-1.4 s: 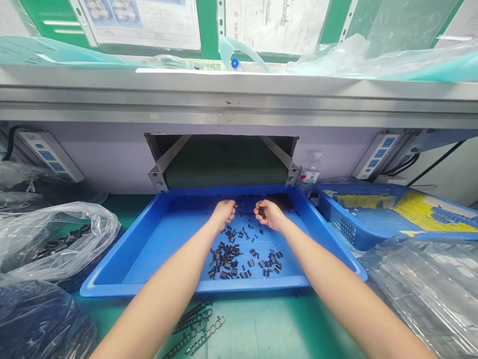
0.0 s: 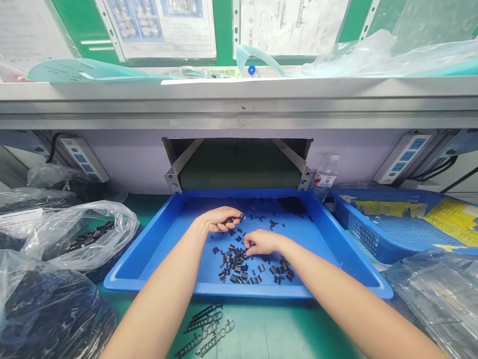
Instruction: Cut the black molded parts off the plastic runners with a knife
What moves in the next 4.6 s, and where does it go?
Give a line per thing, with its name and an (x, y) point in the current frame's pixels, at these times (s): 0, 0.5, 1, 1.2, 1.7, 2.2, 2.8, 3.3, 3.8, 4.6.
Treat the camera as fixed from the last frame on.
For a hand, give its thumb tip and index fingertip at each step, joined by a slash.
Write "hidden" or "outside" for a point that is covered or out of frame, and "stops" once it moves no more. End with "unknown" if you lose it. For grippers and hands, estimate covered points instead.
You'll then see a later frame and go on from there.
handful of small black plastic parts: (231, 219) (230, 218) (239, 237) (236, 234) (229, 226) (222, 222) (236, 241) (228, 229) (225, 221) (229, 224)
handful of small black plastic parts: (252, 242) (267, 228) (249, 234) hidden hidden hidden (251, 241) (261, 226) (254, 229) hidden
left hand: (243, 216)/(238, 220) (242, 213)/(240, 216) (244, 239)/(242, 236) (242, 235)/(239, 233) (241, 218)/(239, 220) (236, 214)/(235, 219) (239, 251)/(240, 248) (245, 221)/(237, 225) (235, 219)/(233, 223) (241, 212)/(236, 224)
right hand: (243, 249)/(245, 249) (248, 226)/(249, 229) (241, 235)/(242, 233) (245, 225)/(246, 226) (239, 233)/(241, 235) (235, 245)/(239, 247) (240, 247)/(242, 247) (242, 221)/(242, 228) (243, 235)/(247, 237) (259, 258)/(265, 256)

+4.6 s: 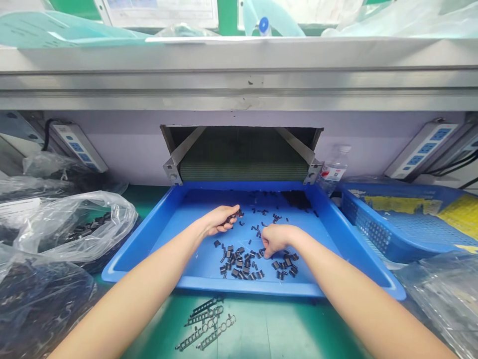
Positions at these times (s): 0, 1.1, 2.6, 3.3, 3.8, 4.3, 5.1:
handful of small black plastic parts: (231, 217) (238, 226) hidden hidden hidden hidden hidden
handful of small black plastic parts: hidden (258, 230) (271, 215) (165, 213) hidden hidden hidden
left hand: (244, 205)/(237, 218) (247, 209)/(245, 224) unknown
right hand: (261, 252)/(267, 251) (243, 219)/(243, 226) (263, 203)/(264, 206) (160, 200)/(158, 209) (138, 202)/(144, 204) unknown

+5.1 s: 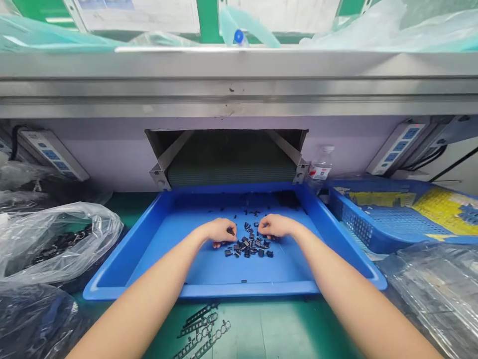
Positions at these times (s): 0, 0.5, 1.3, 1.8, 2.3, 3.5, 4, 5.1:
handful of small black plastic parts: (229, 232) (240, 232) (228, 233) (232, 222) hidden hidden hidden (247, 229)
handful of small black plastic parts: (267, 229) (264, 228) (268, 229) (264, 215) (277, 205) (268, 227) hidden (271, 233)
left hand: (235, 242)/(235, 241) (243, 237)/(247, 236) (241, 214)/(242, 226) (245, 209)/(239, 221) (252, 221)/(245, 229) (258, 245)/(254, 238) (256, 249)/(250, 247) (260, 233)/(255, 236)
right hand: (258, 237)/(258, 237) (255, 237)/(256, 236) (262, 234)/(264, 234) (257, 212)/(255, 213) (266, 198)/(264, 197) (259, 228)/(260, 228) (258, 215)/(259, 215) (265, 243)/(266, 241)

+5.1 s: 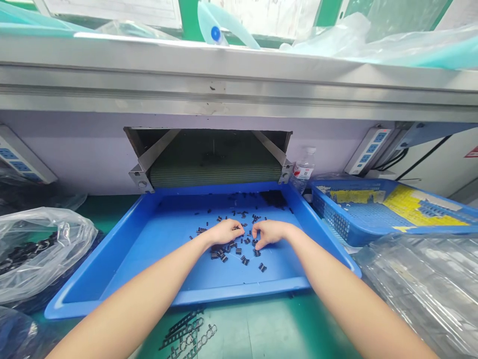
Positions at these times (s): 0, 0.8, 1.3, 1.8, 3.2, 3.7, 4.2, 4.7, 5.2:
handful of small black plastic parts: (235, 229) (243, 231) (238, 225) (234, 220) (210, 207) (223, 250) (215, 231) (216, 225) (215, 222)
handful of small black plastic parts: (258, 232) (274, 217) hidden hidden (275, 224) (268, 225) (261, 226) (263, 221) (266, 217)
left hand: (247, 233)/(243, 236) (251, 234)/(247, 237) (239, 214)/(236, 222) (243, 220)/(241, 222) (223, 195)/(222, 209) (225, 264)/(226, 251) (235, 219)/(226, 229) (230, 212)/(229, 221) (225, 204)/(226, 216)
right hand: (253, 242)/(254, 240) (253, 214)/(255, 220) (249, 253)/(256, 255) (251, 207)/(250, 212) (253, 230)/(260, 236) (255, 272)/(261, 270) (244, 221)/(247, 229) (240, 219)/(245, 226) (230, 251)/(233, 250)

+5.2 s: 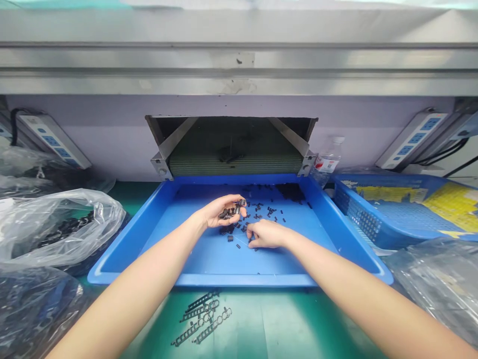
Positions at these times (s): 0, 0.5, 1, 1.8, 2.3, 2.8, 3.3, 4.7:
handful of small black plastic parts: (231, 211) (227, 221) (227, 218) (227, 217) (221, 210) (215, 206) (228, 227) (216, 216)
handful of small black plastic parts: (283, 209) (286, 205) hidden hidden (264, 206) (251, 226) hidden hidden
left hand: (241, 194)/(242, 206) (233, 231)/(232, 226) (240, 216)/(234, 218) (231, 225)/(230, 223) (237, 207)/(237, 208) (233, 195)/(230, 205) (229, 233)/(227, 229) (222, 219)/(219, 220)
right hand: (244, 240)/(247, 240) (261, 200)/(262, 206) (246, 222)/(248, 225) (236, 224)/(237, 223) (246, 196)/(246, 207) (231, 219)/(237, 227) (227, 236)/(228, 233) (231, 241)/(234, 238)

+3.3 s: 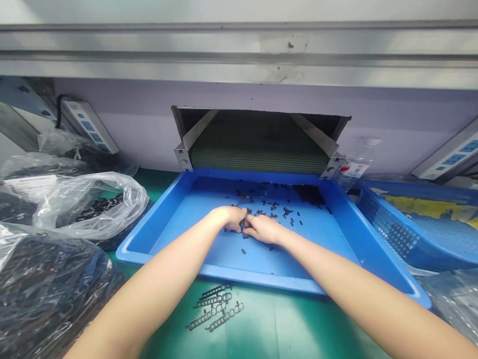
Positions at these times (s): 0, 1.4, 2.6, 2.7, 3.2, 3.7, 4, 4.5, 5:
handful of small black plastic parts: (243, 223) (232, 211) (218, 184) (215, 180) (231, 199) (223, 209) (223, 207) (226, 200) (243, 202)
left hand: (244, 229)/(241, 225) (237, 214)/(234, 215) (230, 176)/(231, 180) (226, 170)/(226, 176) (237, 204)/(235, 203) (236, 211)/(234, 211) (238, 207)/(236, 210) (235, 200)/(239, 197) (251, 193)/(252, 197)
right hand: (242, 232)/(243, 229) (246, 238)/(248, 235) (251, 214)/(253, 212) (252, 213)/(253, 211) (246, 208)/(248, 208) (242, 212)/(245, 214) (240, 224)/(243, 219) (248, 220)/(249, 215) (258, 187)/(255, 196)

